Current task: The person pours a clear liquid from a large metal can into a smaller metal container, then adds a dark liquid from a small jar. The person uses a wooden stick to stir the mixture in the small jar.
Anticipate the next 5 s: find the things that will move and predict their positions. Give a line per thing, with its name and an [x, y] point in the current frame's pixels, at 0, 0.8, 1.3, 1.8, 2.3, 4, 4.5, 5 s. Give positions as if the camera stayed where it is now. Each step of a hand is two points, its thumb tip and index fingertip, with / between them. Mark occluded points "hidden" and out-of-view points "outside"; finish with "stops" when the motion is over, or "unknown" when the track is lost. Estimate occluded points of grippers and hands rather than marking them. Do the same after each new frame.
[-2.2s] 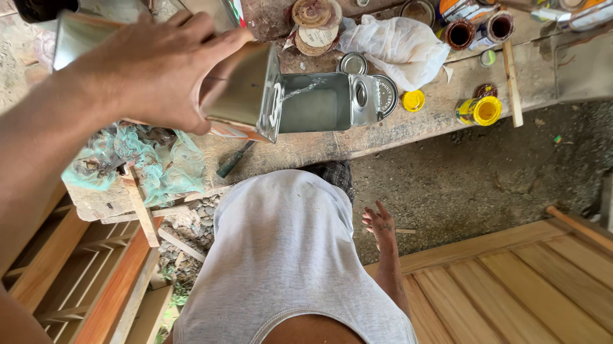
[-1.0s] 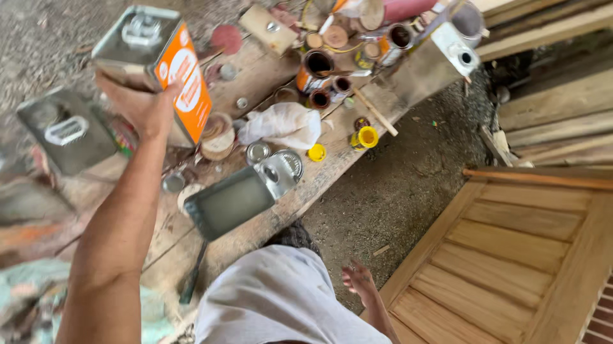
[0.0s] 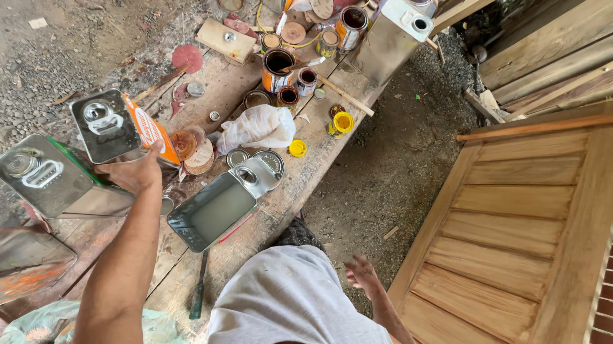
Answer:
orange lacquer thinner can: [125, 134] [260, 57] stops
wooden-handled paintbrush: [305, 64] [305, 64] [305, 64] [305, 64] [298, 62] [311, 56] [328, 34] [328, 34]
left hand: [160, 143]/[101, 159] [151, 219]/[102, 205] [351, 189]/[327, 172] [365, 122]/[338, 106] [307, 53]/[301, 53] [305, 46]/[296, 50] [284, 185]/[273, 180] [325, 195]/[323, 195]
right hand: [344, 262]/[351, 253] [351, 243]/[352, 244] [339, 179]/[339, 180] [367, 142]/[353, 135] [311, 93]/[315, 39] [370, 79]/[377, 58] [350, 118]/[345, 103] [376, 108]/[373, 96]

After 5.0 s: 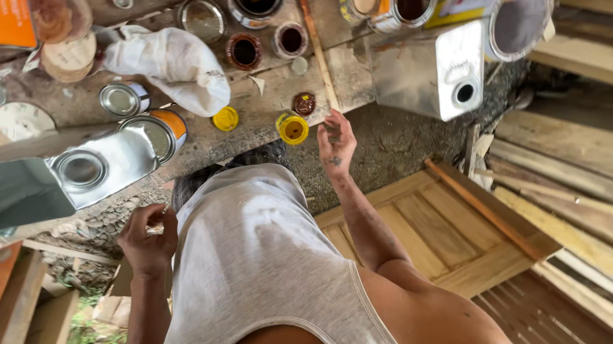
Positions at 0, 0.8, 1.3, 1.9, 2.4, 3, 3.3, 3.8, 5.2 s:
left hand: [165, 208]/[160, 208] [182, 196]/[180, 192] [187, 199]/[183, 192] [339, 237]/[342, 232] outside [328, 185]/[331, 153] outside outside outside
right hand: [323, 127]/[332, 110] [345, 113]/[355, 98] [316, 150]/[331, 125] [347, 121]/[347, 120] [354, 115]/[358, 116] [371, 112]/[361, 118] [375, 112]/[366, 122] [385, 114]/[375, 127] [385, 124]/[378, 133]

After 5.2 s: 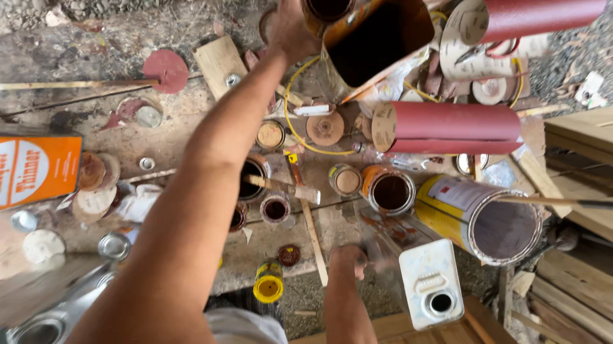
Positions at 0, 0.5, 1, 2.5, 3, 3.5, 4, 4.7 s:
cut-open metal can with green and red label: [43, 306] [43, 306] [43, 306] [43, 306] [43, 306] [43, 306] [51, 298] outside
small jar of dark stain: [237, 218] [237, 218] [237, 218] [237, 218] [237, 218] [237, 218] [237, 218] [234, 184]
lidded round can with orange label: [112, 268] [112, 268] [112, 268] [112, 268] [112, 268] [120, 278] [130, 276] [138, 284]
open round can with orange and blue label: [328, 10] hidden hidden hidden outside outside hidden hidden
right hand: [361, 258]/[356, 264] [363, 260]/[358, 265] [366, 249]/[362, 253] [184, 187]/[163, 155] [169, 188]/[131, 156] [164, 261]/[148, 226] [167, 259]/[174, 223] [242, 183]/[276, 175]

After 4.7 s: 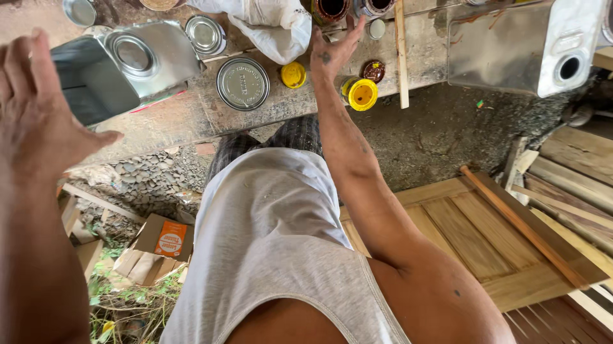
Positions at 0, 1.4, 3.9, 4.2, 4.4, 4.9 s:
small jar of dark stain: [330, 10] [384, 129] [393, 134] [394, 131] [395, 132] [370, 124]
left hand: [110, 134]/[31, 42] [367, 221]/[283, 128] unknown
right hand: [315, 31]/[365, 15] [429, 152]/outside [356, 152]/[376, 127] [359, 149]/[380, 125] [367, 146]/[388, 122] [354, 139]/[377, 108]

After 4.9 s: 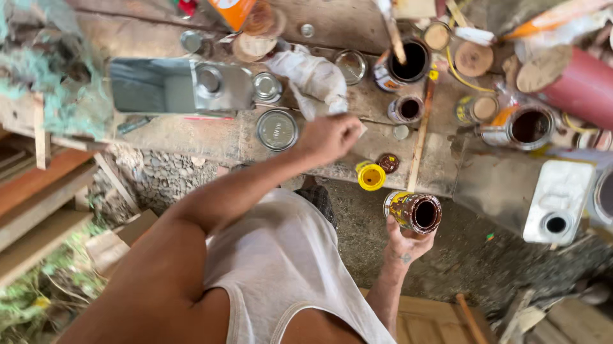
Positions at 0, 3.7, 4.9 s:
small jar of dark stain: [414, 211] [358, 289] [488, 326]
right hand: [391, 216]/[426, 203] [348, 274]/[367, 292] [477, 317]/[494, 328]

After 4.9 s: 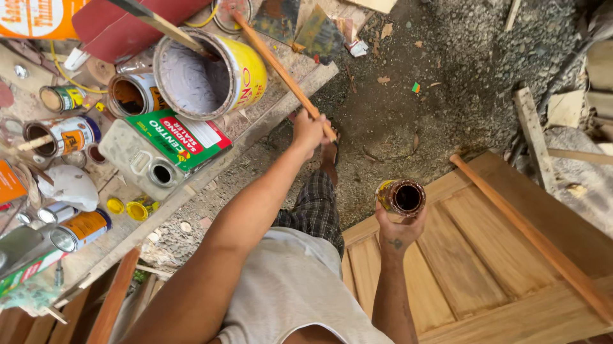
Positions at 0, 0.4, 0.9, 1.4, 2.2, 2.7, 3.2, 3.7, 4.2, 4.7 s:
cut-open metal can with green and red label: [24, 258] [24, 258] [24, 258] [24, 258] [24, 258] [24, 258] [24, 258] [24, 258] [16, 316] outside
small jar of dark stain: [401, 198] [373, 196] [169, 279] outside outside outside outside outside [47, 340] outside
long reddish wooden stick: [284, 76] [277, 120] [120, 242] outside outside outside [74, 339] [53, 302] stops
left hand: [324, 116]/[320, 113] [293, 193]/[293, 185] [119, 337]/[114, 326] outside outside outside outside [41, 334]/[3, 342] [31, 334]/outside outside
right hand: [380, 203]/[410, 192] [352, 203]/[381, 184] [165, 288]/[161, 266] outside outside outside outside outside/[30, 342] outside/[44, 331] outside

